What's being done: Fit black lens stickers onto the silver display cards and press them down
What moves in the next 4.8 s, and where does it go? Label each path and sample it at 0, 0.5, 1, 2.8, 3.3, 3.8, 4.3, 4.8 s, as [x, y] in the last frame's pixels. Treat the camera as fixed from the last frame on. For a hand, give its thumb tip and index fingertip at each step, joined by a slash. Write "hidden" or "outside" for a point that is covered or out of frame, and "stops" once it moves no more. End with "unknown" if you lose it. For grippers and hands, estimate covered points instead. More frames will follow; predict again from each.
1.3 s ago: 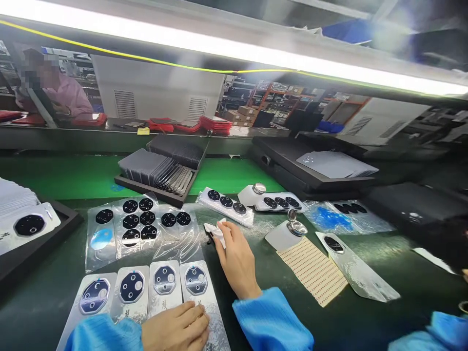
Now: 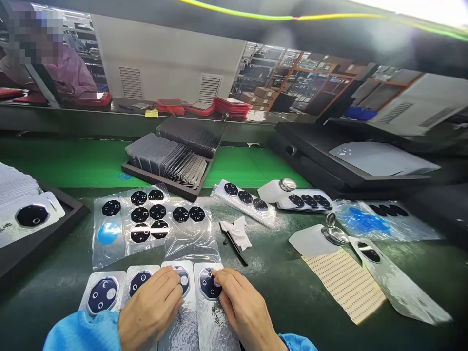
blue lens protective film: [209, 284] [209, 284] [209, 284] outside hidden hidden hidden hidden
left hand: [180, 293]/[185, 297] [178, 291]/[185, 292] [180, 298]/[186, 279] outside/[208, 335] outside/[205, 350] outside/[205, 346] outside outside/[205, 347]

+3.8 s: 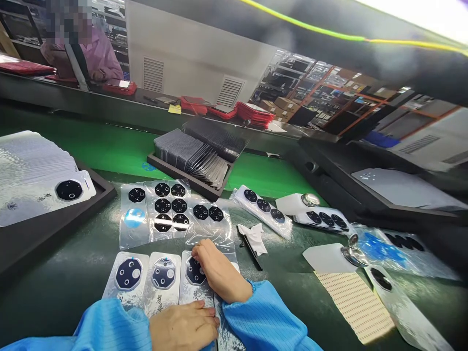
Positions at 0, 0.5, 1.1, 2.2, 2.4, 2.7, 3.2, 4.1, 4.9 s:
blue lens protective film: [195, 270] [195, 270] [195, 270] [192, 269] [188, 269] [194, 242] [160, 350] outside outside
left hand: [207, 338]/[222, 333] [209, 347]/[217, 341] outside/[220, 334] [206, 345]/[214, 343] [206, 345]/[214, 346] [204, 344]/[214, 344] [166, 350]/[178, 347] [162, 347]/[178, 332] [162, 340]/[178, 329]
right hand: [201, 256]/[193, 262] [213, 292]/[205, 300] [203, 263]/[194, 255] [194, 264]/[187, 253] [183, 253]/[182, 245] [203, 243]/[209, 234] [172, 269]/[164, 266] [174, 266]/[165, 266] [168, 269]/[159, 278]

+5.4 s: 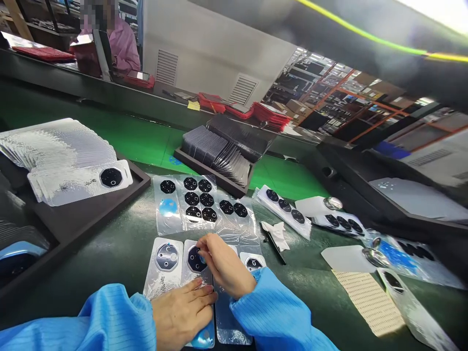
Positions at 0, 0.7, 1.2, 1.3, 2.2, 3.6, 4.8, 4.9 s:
blue lens protective film: [196, 258] [196, 258] [193, 233] [198, 218] hidden hidden hidden hidden
left hand: [208, 317]/[215, 310] [206, 319]/[214, 309] [203, 320]/[213, 316] [206, 321]/[216, 317] [173, 322]/[186, 309] [176, 312]/[178, 312] [179, 308]/[180, 307] [179, 307]/[180, 307]
right hand: [205, 251]/[199, 252] [206, 257]/[200, 251] [196, 230]/[201, 225] [206, 223]/[211, 217] [185, 259]/[168, 252] [179, 262]/[166, 251] [174, 261]/[165, 246] [174, 261]/[165, 246]

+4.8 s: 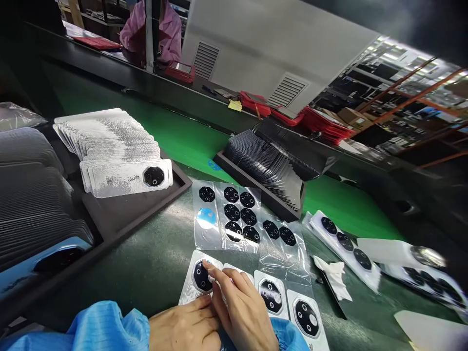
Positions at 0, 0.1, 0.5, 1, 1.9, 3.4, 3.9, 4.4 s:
blue lens protective film: [204, 276] [204, 276] [204, 276] [204, 276] [204, 276] outside outside outside
left hand: [221, 342]/[218, 338] [221, 341]/[218, 338] [220, 338]/[217, 337] [222, 343]/[218, 339] [216, 348]/[220, 337] outside/[233, 347] outside outside/[260, 336]
right hand: [217, 283]/[206, 262] [217, 283]/[206, 262] [218, 283]/[206, 262] [215, 284]/[199, 264] [220, 264]/[213, 264] [262, 350]/outside unknown

